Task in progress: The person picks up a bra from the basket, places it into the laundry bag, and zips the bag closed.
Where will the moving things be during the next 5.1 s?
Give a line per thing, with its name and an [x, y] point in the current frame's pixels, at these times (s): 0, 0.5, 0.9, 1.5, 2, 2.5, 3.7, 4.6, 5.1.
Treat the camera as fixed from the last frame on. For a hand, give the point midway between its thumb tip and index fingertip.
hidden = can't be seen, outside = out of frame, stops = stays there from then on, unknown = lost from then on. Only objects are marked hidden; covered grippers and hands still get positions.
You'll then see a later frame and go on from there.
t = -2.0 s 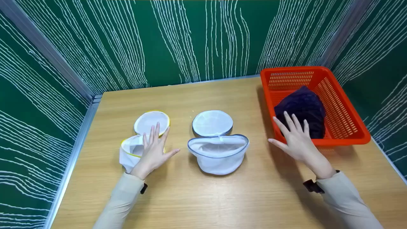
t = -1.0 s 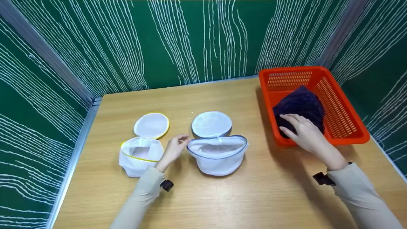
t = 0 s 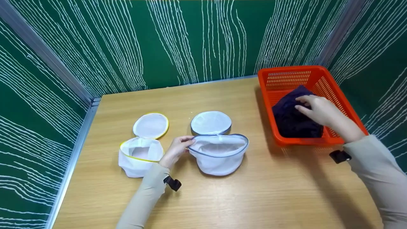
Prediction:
black bra: [298, 122] [298, 122] [298, 122] [298, 122] [297, 117] [297, 117] [296, 104] [285, 81] [272, 81]
right hand: [303, 102] [312, 95] [317, 98] [315, 103] [313, 106] [311, 107] [315, 92] [325, 77] unknown

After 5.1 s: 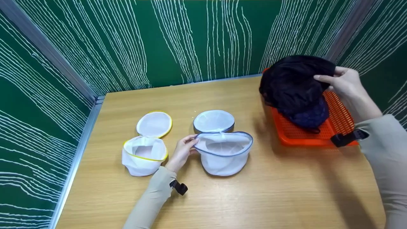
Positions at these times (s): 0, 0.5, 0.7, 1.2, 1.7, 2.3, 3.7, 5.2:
black bra: [290, 90] [274, 88] [263, 94] [247, 106] [240, 117] [232, 122] [233, 136] [229, 150]

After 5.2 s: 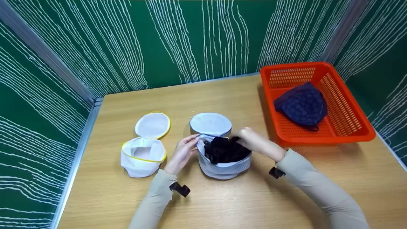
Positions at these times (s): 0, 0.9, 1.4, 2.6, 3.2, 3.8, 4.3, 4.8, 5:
left hand: [207, 136] [211, 137] [207, 137] [204, 138] [200, 139] [201, 143] [204, 140] [208, 140] [210, 141]
right hand: [241, 140] [236, 145] [234, 139] [251, 145] [258, 135] [256, 132] [253, 131] [246, 136] [245, 137]

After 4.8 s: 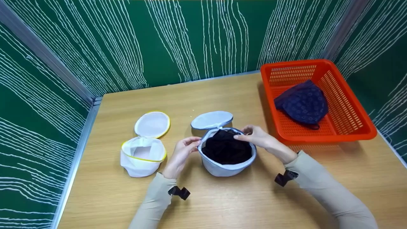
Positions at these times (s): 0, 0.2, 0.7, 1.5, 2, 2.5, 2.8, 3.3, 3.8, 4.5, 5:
left hand: [209, 139] [211, 140] [213, 140] [211, 139] [212, 138] [212, 139] [212, 139] [211, 134] [208, 124] [209, 115] [211, 114]
right hand: [246, 134] [246, 136] [246, 137] [244, 134] [238, 134] [240, 133] [240, 132] [241, 131] [242, 120] [249, 110] [244, 110]

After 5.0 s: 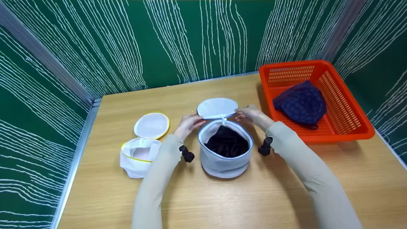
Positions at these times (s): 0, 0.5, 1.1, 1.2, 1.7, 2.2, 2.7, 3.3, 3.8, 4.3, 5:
white mesh laundry bag with blue-grey zipper: [225, 147] [225, 146] [225, 147] [225, 147] [225, 148] [225, 150] [226, 150] [226, 149] [226, 151] [228, 154] [229, 159]
left hand: [210, 115] [207, 107] [207, 109] [207, 110] [207, 119] [210, 127] [209, 132] [208, 131] [213, 127] [220, 132] [223, 137]
right hand: [243, 111] [245, 102] [249, 104] [249, 104] [252, 111] [252, 118] [252, 122] [250, 122] [248, 127] [250, 131] [242, 123]

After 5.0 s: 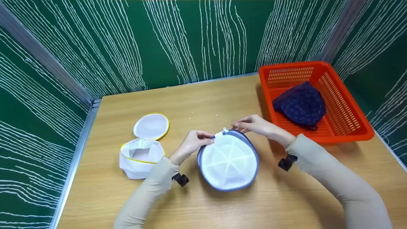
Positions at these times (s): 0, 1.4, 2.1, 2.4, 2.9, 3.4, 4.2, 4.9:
left hand: [222, 138] [224, 142] [221, 144] [220, 143] [213, 143] [208, 145] [211, 133] [233, 128]
right hand: [241, 124] [235, 134] [239, 135] [240, 135] [248, 134] stops

